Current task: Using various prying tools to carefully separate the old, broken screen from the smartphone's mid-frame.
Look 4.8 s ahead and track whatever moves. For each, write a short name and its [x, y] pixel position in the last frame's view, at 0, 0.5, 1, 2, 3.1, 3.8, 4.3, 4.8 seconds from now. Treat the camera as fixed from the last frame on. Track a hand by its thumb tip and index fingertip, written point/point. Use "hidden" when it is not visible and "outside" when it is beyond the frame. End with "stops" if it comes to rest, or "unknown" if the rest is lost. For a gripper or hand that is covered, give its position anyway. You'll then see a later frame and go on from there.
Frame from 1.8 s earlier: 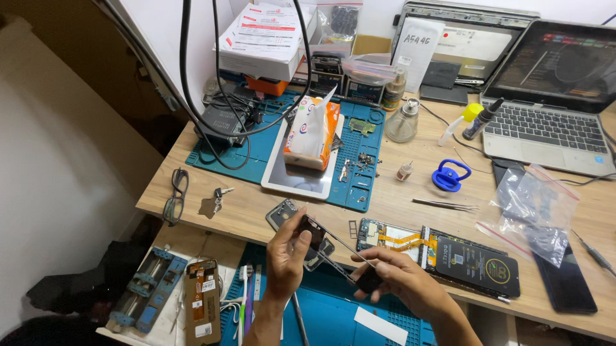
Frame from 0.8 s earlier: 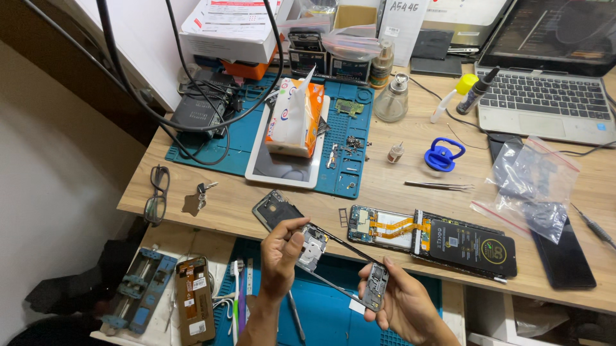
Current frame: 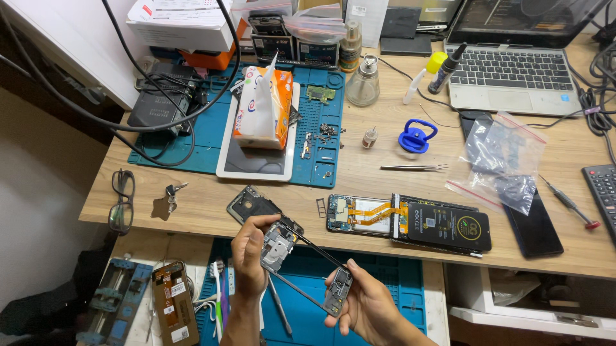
black phone mid-frame: [306, 270] [308, 269] [318, 269] [285, 296] [330, 320] [336, 275] [260, 219] [259, 216]
left hand: [259, 234]/[277, 218] [262, 233]/[279, 218] [280, 233]/[290, 219] [277, 223]/[276, 214] [239, 220]/[243, 209] [294, 284]/[296, 285] [309, 290]/[301, 286] [329, 290]/[313, 288]
right hand: [353, 263]/[323, 283] [355, 262]/[327, 283] [363, 263]/[336, 284] [318, 271]/[315, 257] outside [355, 326]/[337, 310] [286, 246]/[268, 241] [422, 165]/[413, 164]

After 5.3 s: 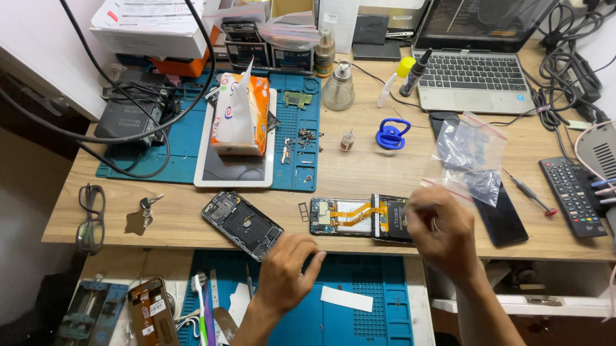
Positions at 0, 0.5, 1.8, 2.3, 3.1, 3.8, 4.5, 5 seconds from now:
metal tweezers: [434, 224] [397, 274] [334, 253] [331, 253] [332, 253] [337, 248] stops
left hand: [324, 252]/[318, 255] [336, 250]/[331, 231] [322, 244]/[317, 228] stops
right hand: [409, 209]/[413, 210] [388, 274]/[389, 263] [331, 261]/[335, 255] [325, 259]/[332, 254] [326, 258]/[331, 253] stops

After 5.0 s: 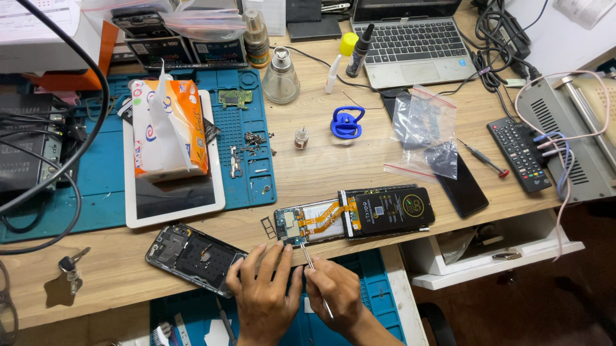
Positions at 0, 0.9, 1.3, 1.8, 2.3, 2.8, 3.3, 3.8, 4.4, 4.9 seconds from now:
metal tweezers: [317, 279] [316, 278] [317, 278] [317, 278] [317, 279] [328, 295] [355, 314] [340, 318] [350, 324] [345, 323]
left hand: [298, 267]/[289, 249] [298, 268]/[289, 249] [299, 268]/[290, 248] [299, 268]/[290, 249] [299, 268]/[291, 249] [299, 267]/[291, 248] [305, 270]/[295, 251] [329, 274]/[321, 257] [364, 300]/[359, 281] [347, 303]/[342, 285]
right hand: [307, 279]/[309, 273] [305, 278]/[308, 271] [306, 278]/[309, 271] [307, 278]/[308, 271] [308, 278]/[309, 271] [317, 294]/[323, 288] [351, 320]/[343, 308] [349, 320]/[350, 315] [353, 329]/[357, 318] [352, 322]/[356, 317]

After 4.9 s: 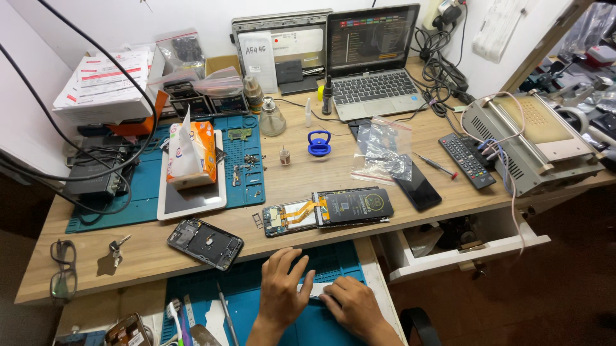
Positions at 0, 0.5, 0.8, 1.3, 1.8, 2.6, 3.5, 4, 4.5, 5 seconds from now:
metal tweezers: [317, 298] [313, 300] [307, 306] [307, 309] [304, 305] [306, 292] [305, 281] [306, 279] [302, 276] [302, 276]
left hand: [312, 273]/[308, 258] [315, 274]/[310, 262] [309, 273]/[305, 266] [309, 273]/[304, 275] [311, 273]/[306, 275] [290, 248]/[284, 234] [289, 238]/[277, 217] [297, 240]/[278, 215] stops
right hand: [321, 297]/[326, 294] [322, 297]/[326, 294] [323, 297]/[326, 295] [324, 296]/[327, 295] [324, 293]/[327, 295] [326, 295]/[328, 289] [327, 298]/[328, 288] [326, 299]/[326, 289] [361, 233]/[358, 208] [361, 227]/[348, 180]

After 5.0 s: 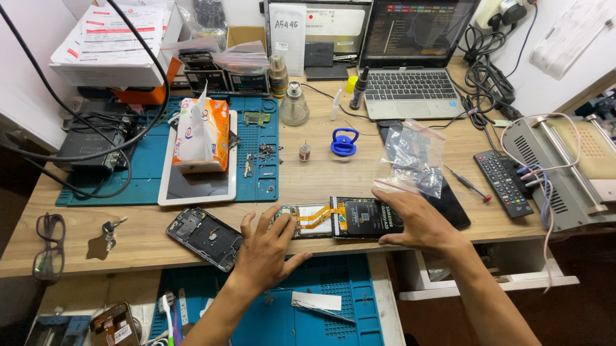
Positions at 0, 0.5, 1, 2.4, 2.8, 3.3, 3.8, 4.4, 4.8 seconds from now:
right hand: [381, 245]/[374, 191] [380, 244]/[370, 188] [380, 241]/[370, 192] [375, 239]/[368, 193] [337, 306]/[328, 282] [316, 335]/[310, 314] [330, 299]/[330, 273] stops

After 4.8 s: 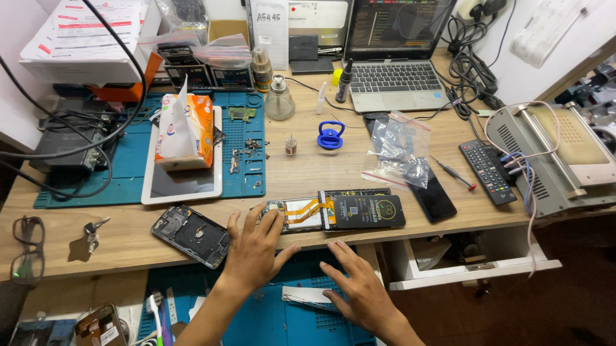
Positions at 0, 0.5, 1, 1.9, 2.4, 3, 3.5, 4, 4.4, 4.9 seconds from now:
left hand: [299, 248]/[284, 216] [288, 246]/[269, 204] [271, 244]/[257, 218] [281, 245]/[270, 219] [286, 246]/[275, 221] [297, 267]/[291, 258] [291, 247]/[273, 216] [295, 249]/[278, 223] [295, 249]/[283, 222] [296, 249]/[283, 223]

